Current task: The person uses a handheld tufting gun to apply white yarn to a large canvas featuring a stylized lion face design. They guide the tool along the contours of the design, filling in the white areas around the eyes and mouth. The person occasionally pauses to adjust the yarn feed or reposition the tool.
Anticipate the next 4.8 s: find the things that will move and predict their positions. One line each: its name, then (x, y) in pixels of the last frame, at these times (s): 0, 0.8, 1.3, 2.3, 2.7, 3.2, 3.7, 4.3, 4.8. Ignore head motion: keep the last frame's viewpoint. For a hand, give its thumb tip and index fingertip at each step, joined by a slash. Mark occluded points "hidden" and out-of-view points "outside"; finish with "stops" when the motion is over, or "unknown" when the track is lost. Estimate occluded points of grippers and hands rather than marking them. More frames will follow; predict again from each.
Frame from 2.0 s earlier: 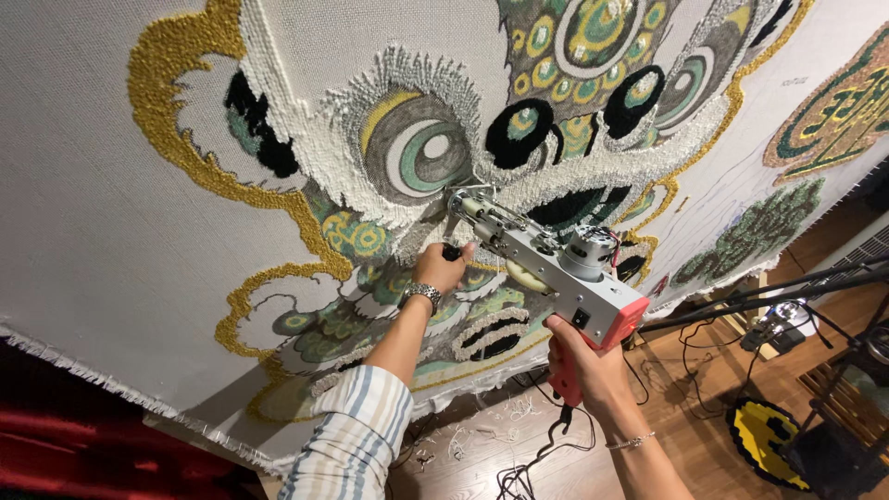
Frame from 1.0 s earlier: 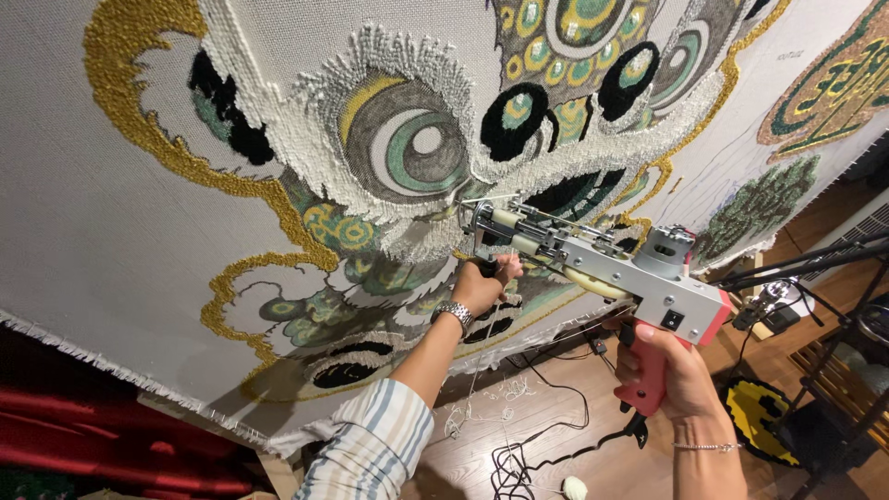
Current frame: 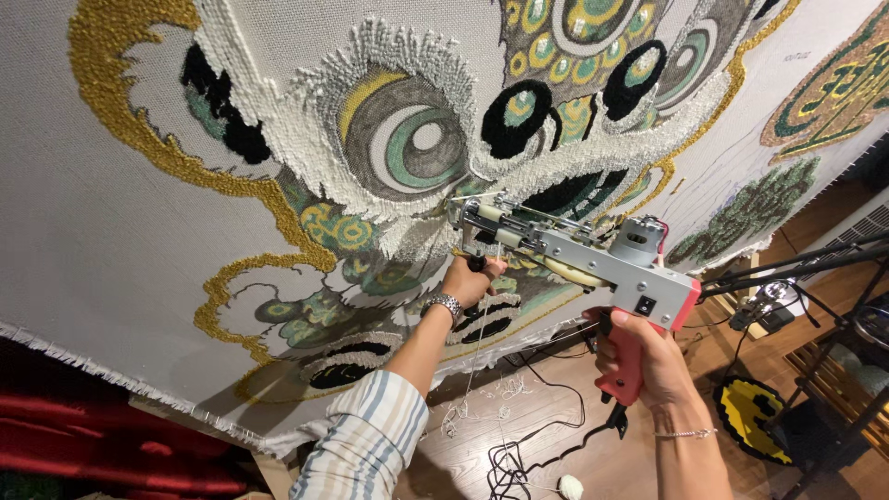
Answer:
silver and red tufting gun: (611, 272) (561, 268) (556, 269) (558, 272) (564, 271) (611, 273) (635, 287) (620, 274) (605, 266)
white yarn strand: (481, 331) (451, 317) (452, 322) (470, 311) (460, 311) (483, 323) (493, 333) (486, 324) (485, 323)
left hand: (502, 265)/(496, 277) (474, 240)/(473, 244) (470, 235)/(465, 249) (473, 230)/(467, 247) (475, 232)/(450, 241) (498, 251)/(502, 256) (515, 271)/(514, 274) (504, 267)/(508, 270) (495, 264)/(500, 267)
right hand: (618, 315)/(588, 318) (546, 311)/(550, 318) (541, 312)/(549, 327) (544, 315)/(549, 320) (546, 318)/(554, 334) (616, 324)/(586, 315) (646, 332)/(630, 338) (631, 320)/(594, 323) (616, 308)/(585, 312)

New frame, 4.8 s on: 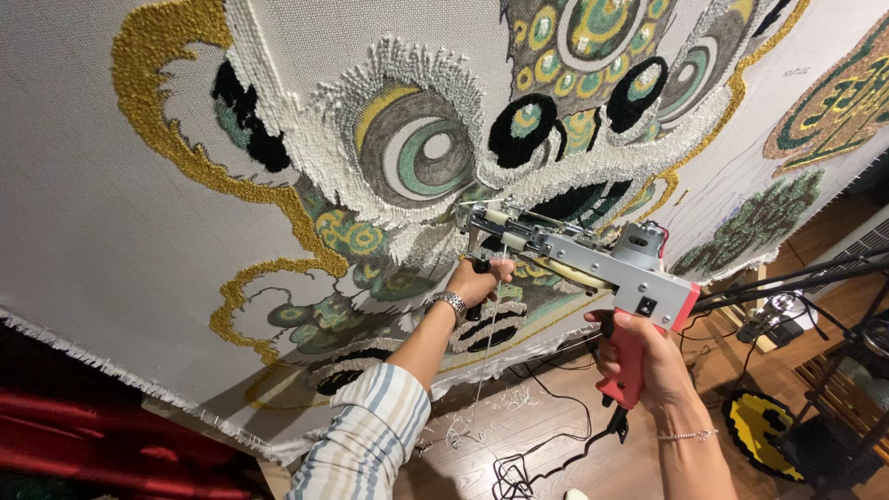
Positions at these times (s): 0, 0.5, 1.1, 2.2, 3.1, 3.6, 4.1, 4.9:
silver and red tufting gun: (611, 275) (572, 272) (575, 277) (569, 273) (573, 274) (587, 277) (638, 289) (629, 285)
white yarn strand: (492, 331) (472, 329) (474, 327) (464, 321) (474, 328) (483, 325) (499, 337) (495, 340)
left hand: (503, 272)/(507, 276) (487, 249)/(485, 248) (490, 254)/(481, 266) (485, 243)/(483, 242) (485, 243)/(483, 238) (498, 248)/(488, 234) (523, 267)/(526, 272) (517, 281)/(517, 284)
right hand: (621, 315)/(591, 319) (562, 311)/(550, 308) (567, 316)/(554, 316) (556, 316)/(560, 330) (560, 317)/(559, 323) (578, 320)/(562, 309) (653, 340)/(617, 329) (646, 336)/(612, 333)

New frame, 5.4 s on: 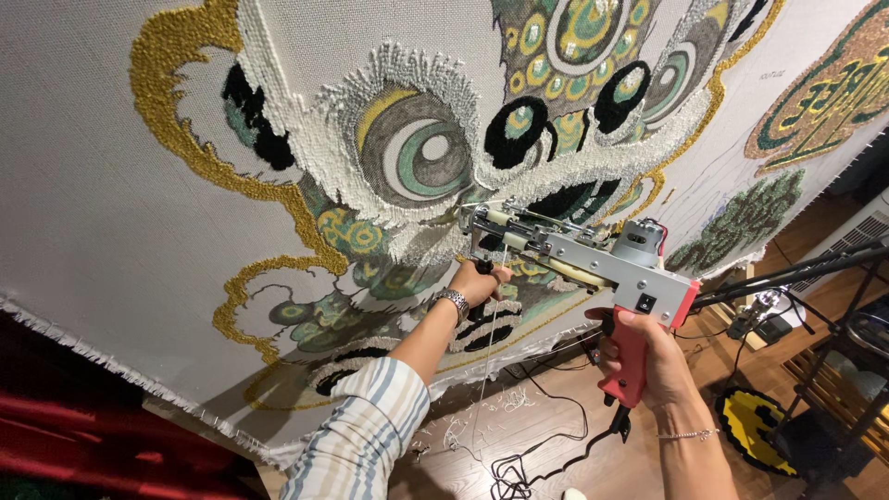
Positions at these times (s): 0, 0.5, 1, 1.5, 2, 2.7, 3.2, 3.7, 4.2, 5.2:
silver and red tufting gun: (614, 272) (576, 266) (566, 268) (569, 267) (572, 273) (641, 285) (630, 286) (622, 282) (600, 267) (575, 263)
left hand: (509, 273)/(508, 278) (492, 249)/(489, 252) (479, 240)/(476, 255) (478, 235)/(476, 249) (484, 240)/(479, 246) (526, 266)/(523, 274) (516, 271)/(524, 274) (513, 274)/(519, 276) (506, 254)/(501, 255) (492, 245)/(486, 253)
right hand: (625, 315)/(592, 317) (569, 307)/(558, 303) (552, 307)/(545, 312) (556, 308)/(549, 314) (559, 313)/(549, 312) (659, 335)/(639, 319) (646, 333)/(627, 329) (639, 328)/(610, 318) (609, 312)/(579, 313) (569, 307)/(555, 308)

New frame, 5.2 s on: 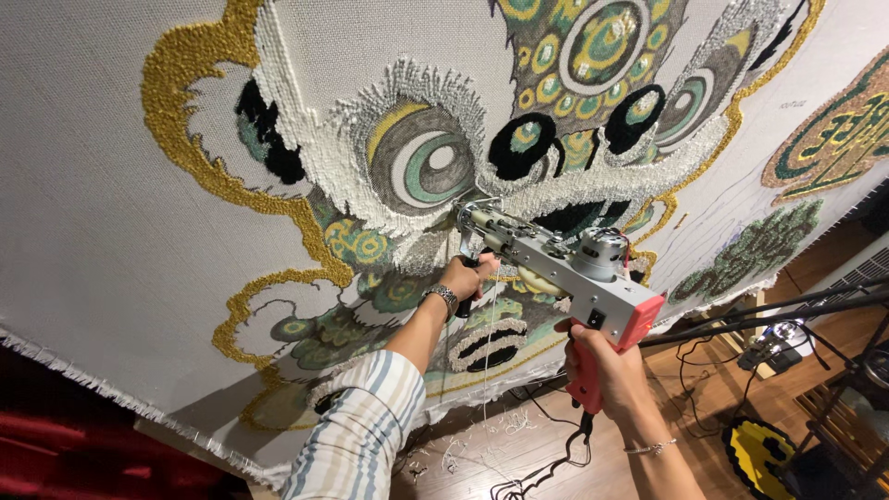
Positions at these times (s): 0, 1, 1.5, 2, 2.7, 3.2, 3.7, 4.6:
silver and red tufting gun: (583, 285) (582, 285) (582, 287) (633, 291) (646, 307) (628, 301) (599, 289) (574, 289)
white yarn strand: (489, 340) (498, 336) (504, 337) (508, 342) (516, 355) (511, 351) (498, 345) (499, 342)
left hand: (500, 263)/(493, 271) (495, 254)/(480, 269) (494, 259)/(493, 259) (523, 270)/(527, 272) (529, 287)/(531, 292) (518, 290)/(523, 292) (507, 269)/(507, 272) (486, 261)/(488, 265)
right hand: (578, 330)/(563, 330) (572, 329)/(566, 331) (576, 335)/(562, 333) (648, 342)/(611, 330) (667, 355)/(642, 352) (647, 350)/(608, 346) (603, 336)/(581, 330) (563, 331)/(556, 339)

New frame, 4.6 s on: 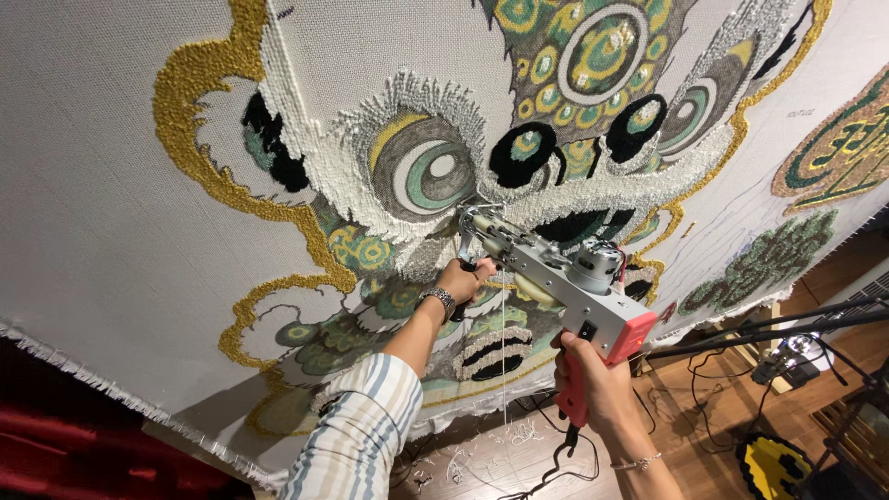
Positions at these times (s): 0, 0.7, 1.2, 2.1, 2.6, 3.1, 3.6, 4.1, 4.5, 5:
silver and red tufting gun: (581, 296) (585, 296) (616, 301) (695, 302) (584, 269) (587, 316) (570, 323) (606, 326) (636, 348) (644, 354)
white yarn strand: (504, 347) (527, 339) (531, 343) (557, 353) (594, 389) (774, 351) (726, 381) (506, 384) (502, 386) (512, 400)
left hand: (493, 266)/(495, 270) (493, 257)/(493, 266) (519, 274)/(511, 262) (569, 298)/(578, 307) (479, 280)/(486, 284) (492, 314)/(493, 319) (478, 319)/(478, 322) (489, 329)/(489, 325) (513, 340)/(514, 345) (528, 338)/(521, 351)
right hand: (568, 338)/(561, 345) (570, 338)/(561, 340) (622, 349)/(601, 345) (561, 390)/(552, 386) (744, 499)/outside outside (739, 262)/(731, 252) (712, 434)/(642, 388) (658, 392)/(636, 395) (660, 402)/(655, 408)

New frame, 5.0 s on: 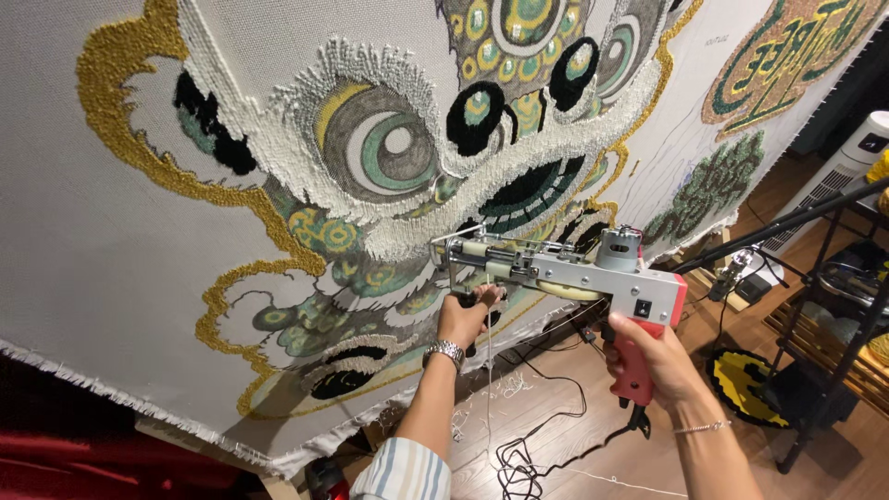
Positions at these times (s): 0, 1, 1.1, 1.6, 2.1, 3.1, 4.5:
silver and red tufting gun: (600, 281) (595, 260) (595, 258) (588, 251) (564, 242) (547, 240) (559, 242)
white yarn strand: (489, 347) (476, 327) (479, 326) (474, 318) (468, 312) (467, 300) (486, 300)
left hand: (495, 287)/(492, 302) (481, 257)/(485, 254) (483, 253)/(486, 257) (479, 248)/(481, 256) (471, 234)/(472, 240) (460, 226)/(459, 229) (475, 228)/(467, 220)
right hand: (616, 318)/(615, 327) (597, 290)/(597, 297) (597, 287)/(597, 296) (587, 280)/(589, 286) (558, 271)/(560, 283) (524, 275)/(530, 281) (544, 278)/(538, 283)

